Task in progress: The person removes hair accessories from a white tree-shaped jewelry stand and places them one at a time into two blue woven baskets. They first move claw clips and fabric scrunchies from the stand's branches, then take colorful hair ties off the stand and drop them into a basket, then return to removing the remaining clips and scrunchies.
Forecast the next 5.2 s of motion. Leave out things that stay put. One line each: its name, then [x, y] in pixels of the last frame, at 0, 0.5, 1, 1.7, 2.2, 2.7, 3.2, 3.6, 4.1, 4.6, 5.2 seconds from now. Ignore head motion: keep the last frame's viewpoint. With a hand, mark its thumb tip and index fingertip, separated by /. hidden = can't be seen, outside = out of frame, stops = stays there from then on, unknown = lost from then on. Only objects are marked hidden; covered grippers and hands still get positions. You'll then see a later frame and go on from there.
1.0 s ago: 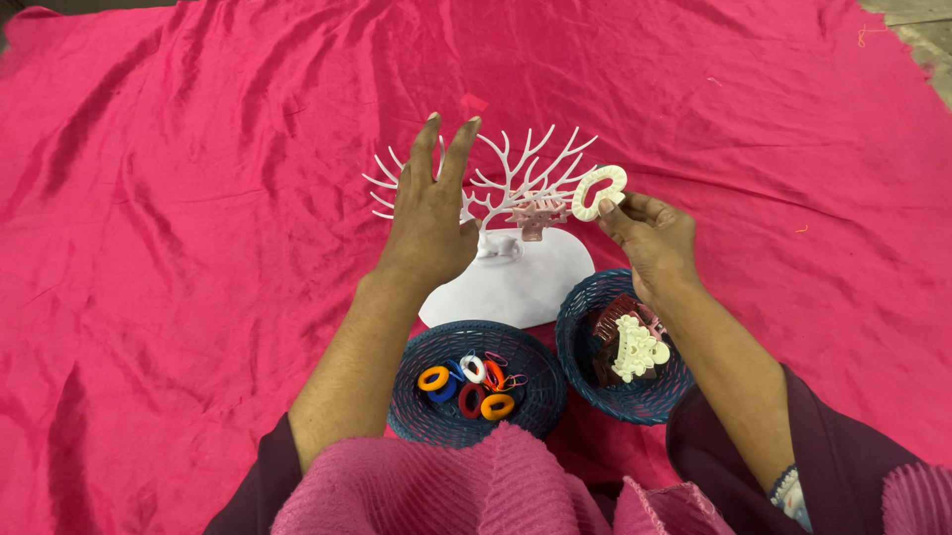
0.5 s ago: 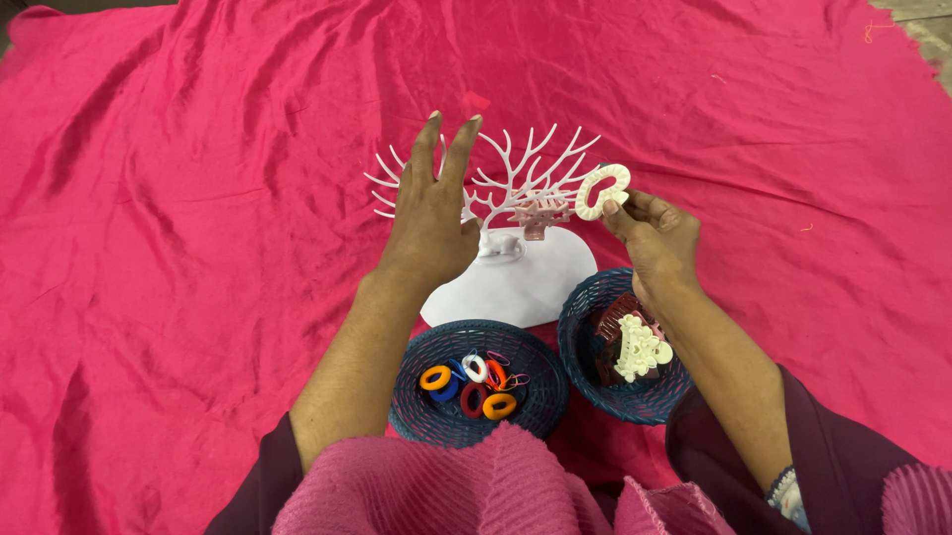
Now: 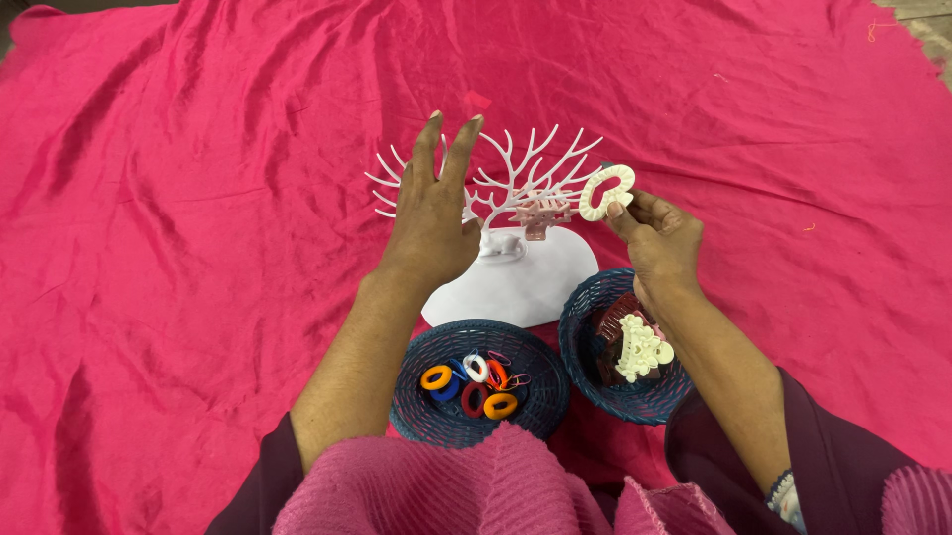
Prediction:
cream oval claw clip: [607, 192] [616, 191] [622, 191] [649, 230] [611, 341] [592, 353] stops
pink star claw clip: [541, 215] [541, 215] [541, 215] [541, 215] [541, 215] [541, 215] [543, 218] [545, 220] [547, 231] [549, 226] [579, 219]
right hand: [612, 206]/[618, 190] [620, 202]/[625, 187] [625, 206]/[631, 188] [664, 248]/[656, 224] [614, 342]/[612, 315] [584, 244]/[587, 227] [542, 240]/[540, 229] [537, 238]/[536, 238] [538, 249]/[529, 240] [543, 254]/[538, 236] [571, 245]/[573, 232]

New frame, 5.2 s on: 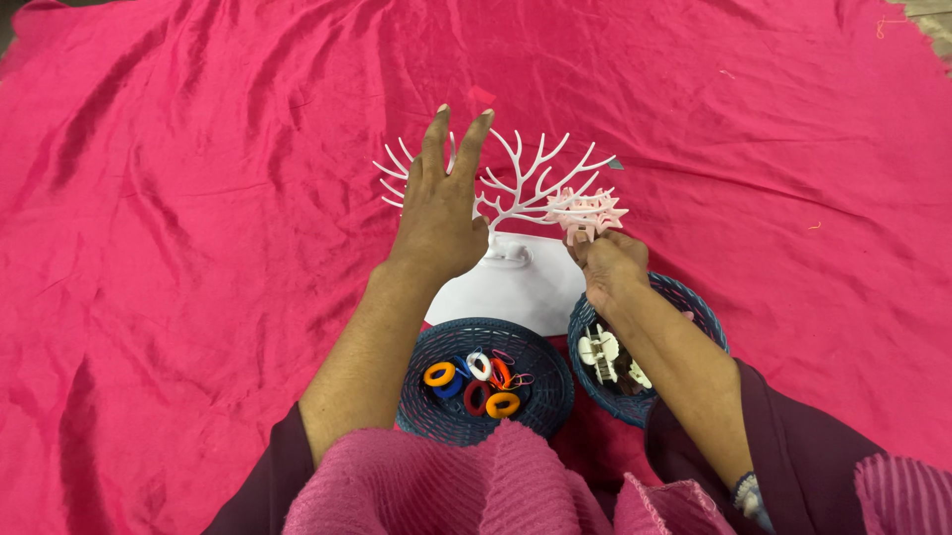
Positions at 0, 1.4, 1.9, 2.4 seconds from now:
pink star claw clip: [585, 214] [664, 250] [635, 327] [640, 318]
left hand: [472, 227]/[486, 113] [484, 212]/[473, 95] [482, 203]/[468, 97] [475, 206]/[462, 113]
right hand: [575, 240]/[578, 227] [676, 275]/[677, 258] [651, 323]/[651, 322] [668, 319]/[670, 318]

